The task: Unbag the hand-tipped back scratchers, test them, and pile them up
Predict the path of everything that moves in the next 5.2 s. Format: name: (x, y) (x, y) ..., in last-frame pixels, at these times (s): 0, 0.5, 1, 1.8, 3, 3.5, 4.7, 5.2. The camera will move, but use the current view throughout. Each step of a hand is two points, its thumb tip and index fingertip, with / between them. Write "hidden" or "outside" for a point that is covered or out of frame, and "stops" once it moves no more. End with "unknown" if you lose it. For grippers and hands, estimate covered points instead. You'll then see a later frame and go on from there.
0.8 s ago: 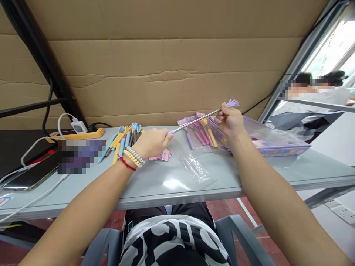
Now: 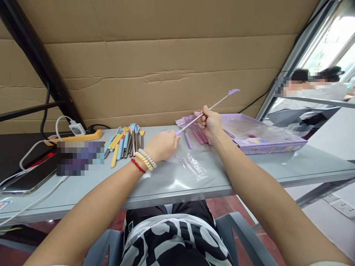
purple hand-tipped telescopic back scratcher: (206, 112) (236, 92) (234, 97) (233, 90) (232, 90) (220, 87) (244, 83) (250, 79)
purple handle grip: (177, 134) (174, 135) (176, 140) (178, 141) (173, 137) (180, 133) (180, 137) (161, 138)
left hand: (178, 136)/(172, 140) (175, 136)/(176, 138) (186, 141)/(176, 149) (192, 150)/(185, 144) (191, 147)/(177, 142) (190, 137)/(185, 136) (199, 142)/(173, 142) (171, 144)/(157, 145)
right hand: (204, 99)/(202, 113) (185, 117)/(190, 128) (177, 125)/(194, 132) (177, 123)/(195, 129) (179, 120)/(194, 124) (177, 110)/(194, 118) (202, 99)/(219, 109) unknown

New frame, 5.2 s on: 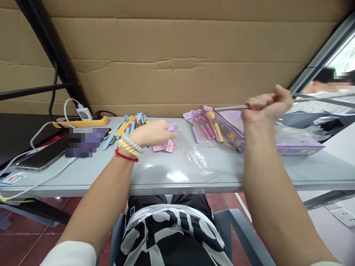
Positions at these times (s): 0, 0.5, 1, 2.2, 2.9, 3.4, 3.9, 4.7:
purple hand-tipped telescopic back scratcher: (280, 70) (283, 68) (262, 61) (198, 115) (180, 121) (192, 116) (197, 126) (202, 111)
purple handle grip: (172, 129) (127, 109) hidden hidden (126, 127) stops
clear plastic sleeve bag: (193, 154) (193, 154) (193, 154) (193, 154) (193, 154) (193, 154) (195, 154) (190, 123)
small purple header card: hidden (173, 126) (173, 126) (173, 126) hidden hidden (173, 126) (180, 94)
left hand: (180, 136)/(166, 135) (131, 113)/(127, 116) (131, 113)/(126, 118) (158, 119)/(145, 126) (178, 123)/(169, 129) (183, 123)/(182, 123) (186, 154)/(186, 147) (189, 131)/(176, 139)

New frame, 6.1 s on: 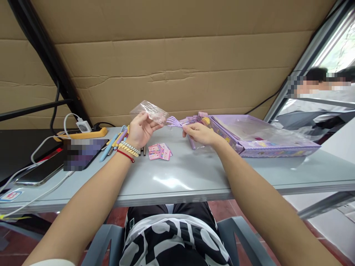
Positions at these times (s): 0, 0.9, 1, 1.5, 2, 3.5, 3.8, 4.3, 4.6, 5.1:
purple hand-tipped telescopic back scratcher: (186, 127) (180, 124) (178, 124) (170, 128) (156, 117) (177, 116) (174, 110) (193, 116) (191, 119) (188, 119)
clear plastic sleeve bag: (149, 112) (164, 114) (161, 116) (151, 117) (142, 109) (175, 109) (173, 103) (191, 119) (192, 116) (189, 114)
small purple header card: hidden hidden hidden hidden (128, 122) (179, 88) (177, 67) (208, 88) (206, 85) (201, 83)
left hand: (151, 112)/(149, 117) (174, 123)/(175, 121) (179, 129)/(180, 126) (166, 116)/(168, 123) (163, 114)/(165, 122) (178, 135)/(174, 142) (178, 136)/(174, 142) (121, 116)/(110, 124) (96, 140)/(72, 141) (129, 125)/(125, 130)
right hand: (181, 126)/(184, 138) (176, 123)/(176, 123) (175, 123)/(174, 120) (170, 132)/(172, 127) (172, 136)/(168, 129) (171, 140)/(174, 116) (175, 130)/(184, 107) (181, 124)/(184, 124) (180, 125)/(183, 125) (178, 127)/(181, 126)

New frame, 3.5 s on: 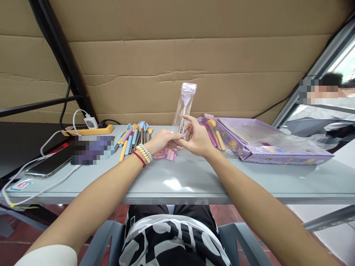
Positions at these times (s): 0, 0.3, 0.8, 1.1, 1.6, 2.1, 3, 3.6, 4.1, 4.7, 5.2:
purple hand-tipped telescopic back scratcher: (184, 117) (182, 111) (200, 118) (197, 121) (195, 120) (182, 127) (162, 122) (173, 117) (220, 111) (196, 107) (180, 122)
clear plastic sleeve bag: (184, 109) (182, 104) (199, 120) (200, 118) (198, 115) (181, 128) (156, 120) (163, 118) (158, 118) (185, 158) (188, 161)
small purple header card: (189, 89) (188, 68) (217, 90) (216, 87) (211, 85) (173, 93) (127, 108) (133, 114) (130, 119) (177, 133) (180, 134)
left hand: (184, 136)/(179, 143) (184, 137)/(179, 143) (128, 114)/(116, 122) (103, 136)/(79, 137) (135, 123)/(131, 129) (186, 127)/(183, 130) (165, 116)/(163, 119) (152, 111)/(157, 116) (146, 120)/(147, 119) (178, 127)/(174, 135) (162, 114)/(160, 122)
right hand: (176, 140)/(181, 117) (182, 130)/(191, 108) (187, 125)/(190, 125) (185, 126)/(188, 126) (184, 128)/(187, 127) (178, 137)/(176, 126) (182, 133)/(185, 133) (196, 119)/(197, 121) (245, 112)/(246, 111) (221, 109)/(222, 108) (197, 118)/(203, 121)

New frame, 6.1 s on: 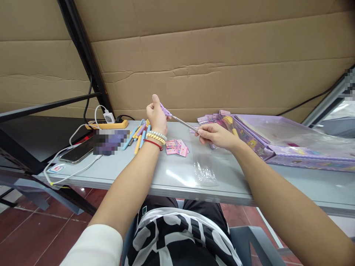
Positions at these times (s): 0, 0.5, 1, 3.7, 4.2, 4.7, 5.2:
purple hand-tipped telescopic back scratcher: (180, 121) (180, 107) hidden hidden hidden hidden hidden
clear plastic sleeve bag: (202, 158) (202, 158) (202, 158) (200, 158) (205, 151) (195, 182) (210, 193)
small purple header card: (194, 131) (194, 130) (194, 130) (195, 129) (183, 118) (187, 130) (192, 136)
left hand: (156, 93)/(162, 102) (189, 114)/(187, 120) (151, 131)/(148, 124) unknown
right hand: (195, 132)/(198, 139) (190, 130)/(192, 134) (193, 133)/(196, 135) (192, 146)/(199, 145) (190, 143)/(194, 129) (190, 136)/(189, 133) (193, 134)/(191, 132)

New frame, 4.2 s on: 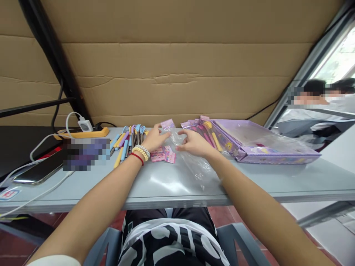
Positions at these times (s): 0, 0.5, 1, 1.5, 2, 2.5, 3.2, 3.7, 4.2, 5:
clear plastic sleeve bag: (190, 157) (182, 190) (196, 200) (158, 196) (164, 193) (171, 180) (212, 114) (256, 136) hidden hidden
small purple header card: (168, 125) (171, 136) (176, 142) (188, 121) hidden hidden (165, 149) stops
left hand: (169, 133)/(162, 126) (170, 131)/(171, 134) (181, 137)/(175, 142) (173, 149)/(175, 140) (174, 145)/(173, 138) (171, 135)/(170, 136) (151, 120)/(148, 120) (163, 131)/(161, 128) (165, 135)/(164, 132) (162, 141)/(161, 141)
right hand: (175, 149)/(178, 135) (174, 143)/(173, 139) (177, 140)/(176, 138) (189, 123)/(195, 127) (178, 128)/(177, 135) (175, 135)/(178, 130) (212, 126)/(217, 121) (247, 123)/(254, 126) (253, 126)/(263, 124) (191, 145)/(196, 150)

